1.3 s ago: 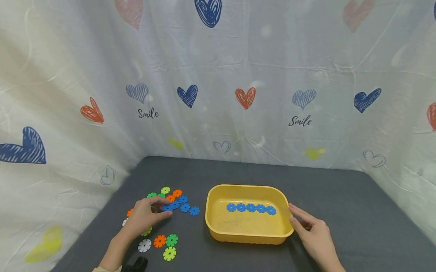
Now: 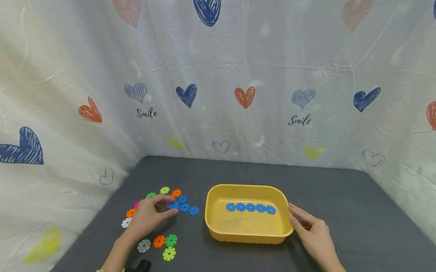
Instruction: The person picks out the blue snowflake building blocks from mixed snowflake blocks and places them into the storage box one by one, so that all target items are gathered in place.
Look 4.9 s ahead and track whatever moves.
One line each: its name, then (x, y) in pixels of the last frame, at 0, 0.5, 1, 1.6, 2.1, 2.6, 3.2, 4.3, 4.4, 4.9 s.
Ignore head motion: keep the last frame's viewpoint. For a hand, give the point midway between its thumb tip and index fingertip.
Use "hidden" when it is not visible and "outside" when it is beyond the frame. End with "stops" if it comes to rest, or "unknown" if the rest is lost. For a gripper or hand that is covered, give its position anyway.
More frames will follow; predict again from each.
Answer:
blue snowflake block: (172, 206) (175, 203) (177, 202) (182, 202) (186, 204) (196, 203) (225, 209) (263, 216) (265, 217) (268, 219)
left hand: (176, 208) (177, 204) (179, 203) (184, 204) (187, 205) (197, 204) (228, 212) (267, 218) (268, 218) (271, 220)

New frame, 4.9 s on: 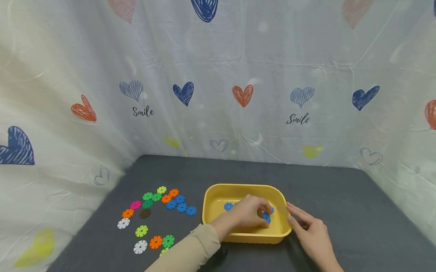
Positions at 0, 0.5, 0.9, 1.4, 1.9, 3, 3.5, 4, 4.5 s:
left hand: (269, 220) (266, 218) (268, 218) (269, 218) (268, 217) (267, 215) (267, 215) (266, 215) (255, 208)

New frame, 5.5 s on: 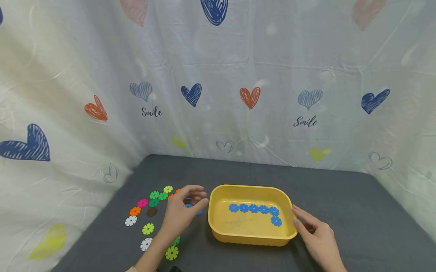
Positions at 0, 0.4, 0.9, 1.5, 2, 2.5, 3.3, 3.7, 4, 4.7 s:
blue snowflake block: (199, 212) (199, 212) (199, 212) (197, 211) (197, 211) (197, 217) (196, 219) stops
left hand: (204, 195) (198, 202) (196, 206) (198, 211) (199, 214) (199, 217) (199, 218) (198, 219) stops

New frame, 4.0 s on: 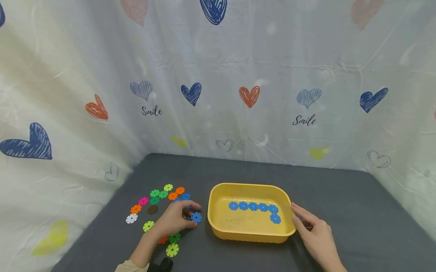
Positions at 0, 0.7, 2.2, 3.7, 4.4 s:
blue snowflake block: (196, 218) (196, 219) (196, 220) (194, 210) (192, 201)
left hand: (198, 217) (197, 219) (197, 221) (196, 210) (194, 201)

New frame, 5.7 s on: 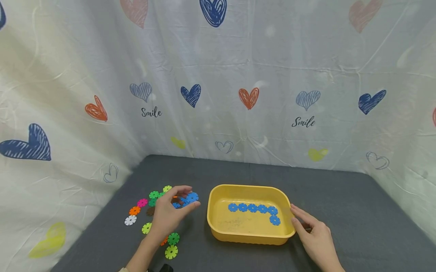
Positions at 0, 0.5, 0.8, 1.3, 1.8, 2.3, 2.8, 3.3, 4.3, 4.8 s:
blue snowflake block: (193, 197) (196, 200) (202, 202) (232, 209) (250, 216) (256, 215) (261, 218) stops
left hand: (194, 196) (198, 199) (205, 201) (234, 210) (252, 215) (259, 215) (264, 218) stops

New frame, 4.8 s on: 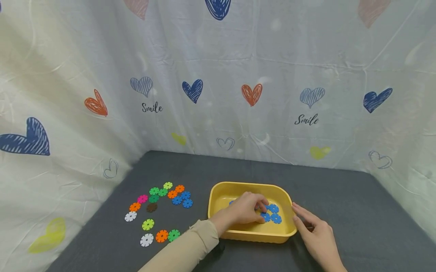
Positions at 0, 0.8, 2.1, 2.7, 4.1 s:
left hand: (266, 214) (266, 214) (249, 198) (208, 188) (177, 200)

